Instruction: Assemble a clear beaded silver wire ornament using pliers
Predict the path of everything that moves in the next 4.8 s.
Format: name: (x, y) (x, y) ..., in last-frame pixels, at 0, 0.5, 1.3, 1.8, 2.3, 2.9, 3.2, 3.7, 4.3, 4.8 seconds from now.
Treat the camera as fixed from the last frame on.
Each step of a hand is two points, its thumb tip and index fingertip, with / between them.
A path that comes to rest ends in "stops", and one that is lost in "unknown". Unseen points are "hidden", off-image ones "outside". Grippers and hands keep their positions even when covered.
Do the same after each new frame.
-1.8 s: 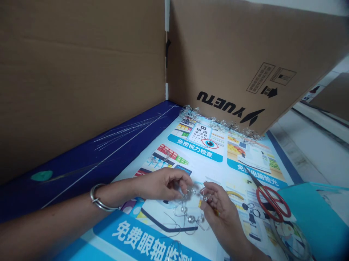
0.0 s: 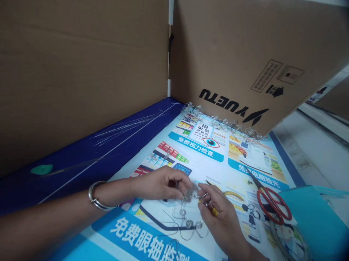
left hand: (183, 199)/(191, 190) (184, 199)/(190, 191) (184, 199)/(191, 190) (187, 195)/(188, 195) (186, 196)/(184, 196) (185, 196)/(182, 197) (185, 196)/(182, 197) (185, 196)/(183, 197) (178, 195)/(175, 196) (184, 194)/(181, 195)

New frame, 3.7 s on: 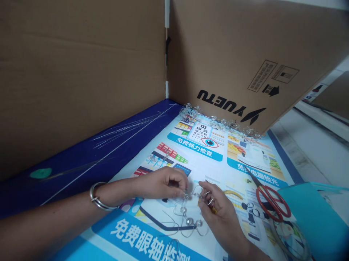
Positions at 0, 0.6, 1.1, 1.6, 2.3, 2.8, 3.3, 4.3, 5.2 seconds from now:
left hand: (184, 196)/(182, 197) (177, 195)/(174, 195) (183, 193)/(180, 195) (183, 194)/(180, 195) (184, 194)/(181, 195) (183, 194)/(181, 194) (184, 188)/(185, 191) (185, 191)/(183, 192) (183, 193)/(181, 192)
right hand: (202, 201)/(199, 184) (202, 201)/(197, 190) (202, 201)/(197, 189) (202, 201)/(197, 191) (203, 201)/(200, 183) (202, 201)/(201, 183) (201, 200)/(200, 182) (203, 203)/(200, 184) (202, 205)/(198, 185)

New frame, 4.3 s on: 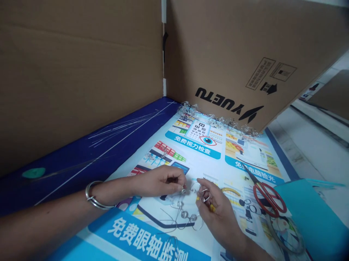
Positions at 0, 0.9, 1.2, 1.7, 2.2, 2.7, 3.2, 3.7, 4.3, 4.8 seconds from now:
clear beaded silver wire ornament: (187, 204) (185, 206) (185, 206) (184, 209) (183, 211) (182, 209) (182, 210) (182, 210) (180, 209) (179, 212)
left hand: (183, 189)/(181, 190) (180, 190)/(179, 190) (180, 191)/(180, 190) (186, 197)/(190, 189) (189, 196)/(190, 188) (185, 194)/(191, 185) (185, 194)/(190, 186) (186, 191)/(188, 188) (188, 186)/(187, 188) (188, 187)/(187, 190)
right hand: (200, 200)/(198, 181) (200, 203)/(196, 182) (199, 202)/(196, 182) (198, 203)/(195, 182) (197, 205)/(193, 182) (197, 204)/(194, 184) (197, 202)/(195, 190) (203, 193)/(199, 188) (200, 195)/(199, 200) (195, 194)/(196, 199)

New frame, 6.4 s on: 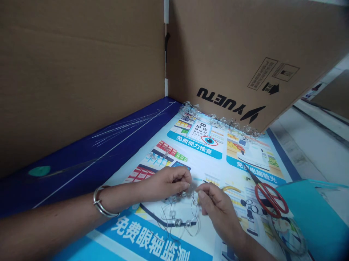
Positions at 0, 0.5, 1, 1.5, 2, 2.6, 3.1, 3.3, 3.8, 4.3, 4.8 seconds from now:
clear beaded silver wire ornament: (181, 210) (182, 210) (185, 207) (184, 207) (182, 211) (181, 213) (184, 207) (185, 201) stops
left hand: (189, 185)/(189, 187) (189, 184)/(189, 186) (190, 184)/(189, 186) (188, 182)/(188, 184) (189, 186)/(189, 187) (187, 188)/(188, 188) (189, 191)/(193, 183) (188, 190)/(193, 180) (187, 185)/(188, 186) (188, 187)/(189, 186) (182, 187)/(192, 182)
right hand: (201, 192)/(197, 193) (195, 207)/(196, 188) (201, 198)/(200, 186) (204, 191)/(200, 187) (200, 193)/(198, 191) (198, 194)/(197, 188) (204, 188)/(203, 190) (209, 187)/(207, 188) (205, 190)/(205, 193) (204, 192)/(202, 191) (206, 190)/(203, 188)

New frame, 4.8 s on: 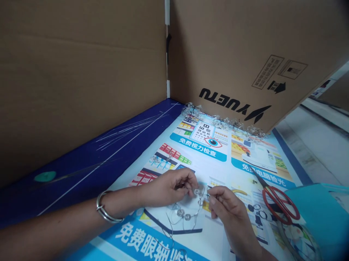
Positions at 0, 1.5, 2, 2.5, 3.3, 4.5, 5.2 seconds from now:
clear beaded silver wire ornament: (188, 207) (188, 206) (187, 207) (186, 209) (187, 215) stops
left hand: (187, 193)/(197, 188) (195, 183)/(193, 187) (194, 187)/(197, 188) (193, 194)/(194, 193) (196, 200)/(196, 198) (196, 201)/(196, 199) (194, 198)/(194, 203)
right hand: (212, 196)/(209, 194) (212, 200)/(210, 199) (212, 201)/(209, 197) (209, 201)/(206, 196) (209, 203)/(207, 211) (208, 202)/(207, 210) (210, 199)/(205, 199)

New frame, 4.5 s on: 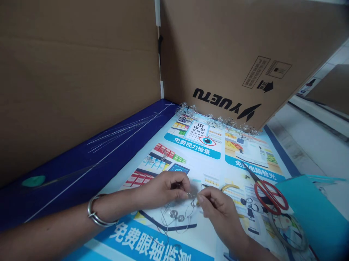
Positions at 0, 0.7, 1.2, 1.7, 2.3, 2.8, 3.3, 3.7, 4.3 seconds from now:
clear beaded silver wire ornament: (180, 209) (179, 211) (176, 208) (181, 202) (181, 202) (180, 202) (180, 202) (180, 201) (181, 196)
yellow-handled pliers: (222, 192) (222, 192) (222, 192) (222, 192) (222, 192) (219, 193) (219, 188) (219, 184) (209, 193)
left hand: (189, 196)/(188, 194) (186, 193)/(186, 198) (182, 187)/(183, 191) (187, 183)/(184, 188) (190, 183)/(185, 187) (188, 182)/(184, 187) (187, 182)/(184, 186) (186, 182)/(183, 186) (186, 176)/(182, 181)
right hand: (200, 196)/(200, 204) (202, 194)/(197, 194) (179, 209)/(185, 205) (195, 195)/(197, 203) (199, 192)/(199, 201) (219, 203)/(214, 180) (228, 196)/(217, 187) (223, 191)/(218, 184) (211, 194)/(207, 187)

